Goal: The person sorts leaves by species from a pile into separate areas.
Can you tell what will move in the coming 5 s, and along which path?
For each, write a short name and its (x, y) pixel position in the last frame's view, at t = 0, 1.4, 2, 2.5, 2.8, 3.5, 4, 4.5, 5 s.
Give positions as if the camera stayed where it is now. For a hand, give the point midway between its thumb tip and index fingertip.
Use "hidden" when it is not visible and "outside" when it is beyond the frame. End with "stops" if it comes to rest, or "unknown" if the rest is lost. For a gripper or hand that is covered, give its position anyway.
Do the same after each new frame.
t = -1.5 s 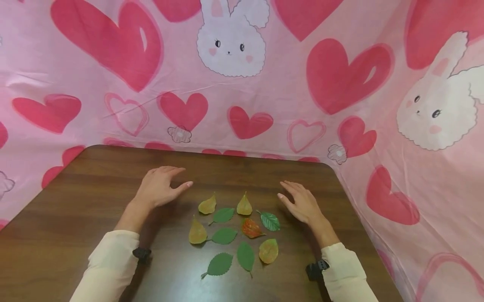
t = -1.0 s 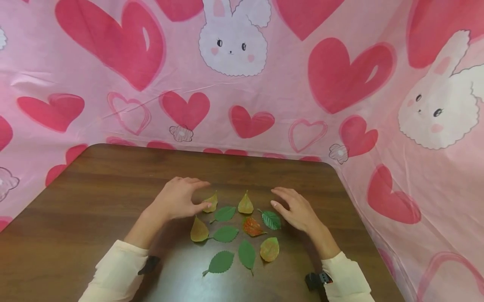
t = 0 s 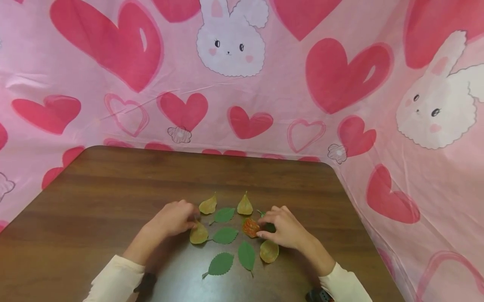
orange leaf with yellow underside: (199, 234) (197, 229) (197, 220) (201, 202) (204, 195) (207, 190) (211, 189) (213, 183) (227, 180)
orange-red leaf: (251, 227) (252, 226) (253, 221) (255, 214) (255, 210) (260, 201) (268, 196) (271, 194) (273, 190)
left hand: (196, 226) (193, 220) (199, 212) (198, 206) (197, 201) (201, 197) (204, 197) (210, 197) (226, 195)
right hand: (258, 234) (258, 239) (260, 234) (261, 228) (262, 225) (266, 217) (273, 211) (276, 208) (278, 205)

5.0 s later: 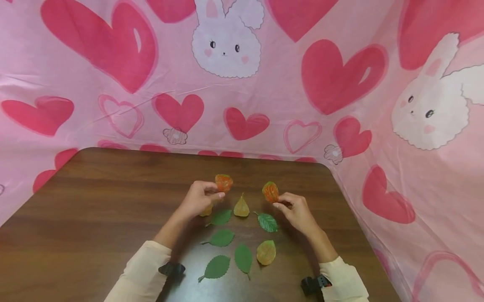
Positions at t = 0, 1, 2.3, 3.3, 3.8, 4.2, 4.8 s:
orange leaf with yellow underside: (223, 182) (253, 184) (270, 183) (274, 185) stops
orange-red leaf: (270, 191) (279, 186) (289, 184) stops
left hand: (223, 197) (255, 195) (271, 192) (274, 195) stops
right hand: (274, 206) (281, 199) (292, 195) (294, 192) stops

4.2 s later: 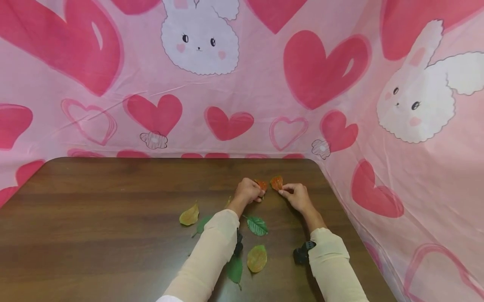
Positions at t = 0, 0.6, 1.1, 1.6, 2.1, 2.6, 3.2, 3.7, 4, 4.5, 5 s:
left hand: (264, 196) (265, 195) (265, 196) (265, 196) (263, 195) (262, 191) (259, 186) (259, 185) (257, 185) (244, 190) (233, 193)

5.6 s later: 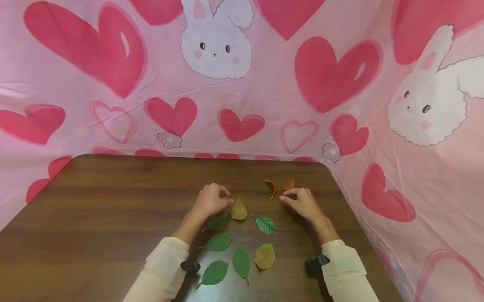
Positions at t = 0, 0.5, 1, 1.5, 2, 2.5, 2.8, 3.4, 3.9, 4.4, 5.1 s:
green serrated leaf: (219, 221) (219, 221) (219, 221) (219, 221) (219, 221) (221, 221) (222, 222) (223, 220) (228, 218) (232, 220) (234, 219)
left hand: (231, 202) (222, 209) (213, 223) (208, 230) (206, 233) (207, 235) (207, 235) (209, 231) (215, 230) (217, 229) (221, 228)
right hand: (282, 199) (273, 204) (263, 211) (256, 218) (254, 223) (256, 222) (256, 223) (257, 222) (256, 218) (258, 214) (261, 206)

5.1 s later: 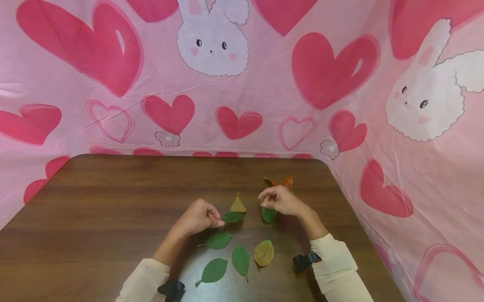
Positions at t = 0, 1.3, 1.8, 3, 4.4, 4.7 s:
green serrated leaf: (232, 217) (231, 206) (229, 202) (220, 185) (214, 170) (212, 170)
glossy dark green leaf: (268, 215) (257, 205) (255, 191) (254, 176) (235, 169) (230, 168)
left hand: (220, 226) (221, 218) (220, 216) (221, 203) (215, 186) (212, 186)
right hand: (260, 204) (265, 200) (267, 200) (255, 194) (233, 184) (229, 182)

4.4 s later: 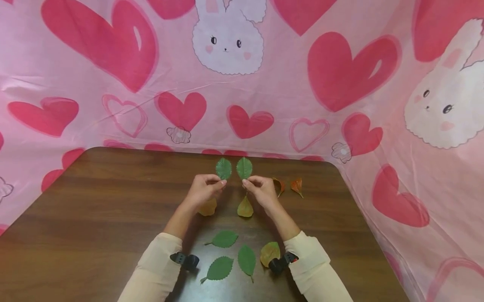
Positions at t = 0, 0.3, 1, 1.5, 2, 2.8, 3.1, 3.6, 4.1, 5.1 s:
green serrated leaf: (224, 169) (221, 168) (208, 166) (200, 166) (188, 169) (172, 171) (170, 172) (169, 174) (169, 176) (169, 180)
glossy dark green leaf: (244, 169) (240, 167) (226, 167) (221, 166) (213, 168) (200, 170) (196, 170) (192, 174) (189, 176) (186, 179)
left hand: (224, 185) (221, 184) (207, 179) (197, 179) (186, 181) (171, 184) (170, 185) (168, 188) (168, 188) (165, 192)
right hand: (243, 183) (238, 182) (226, 181) (218, 180) (211, 180) (196, 182) (192, 182) (188, 186) (185, 188) (182, 188)

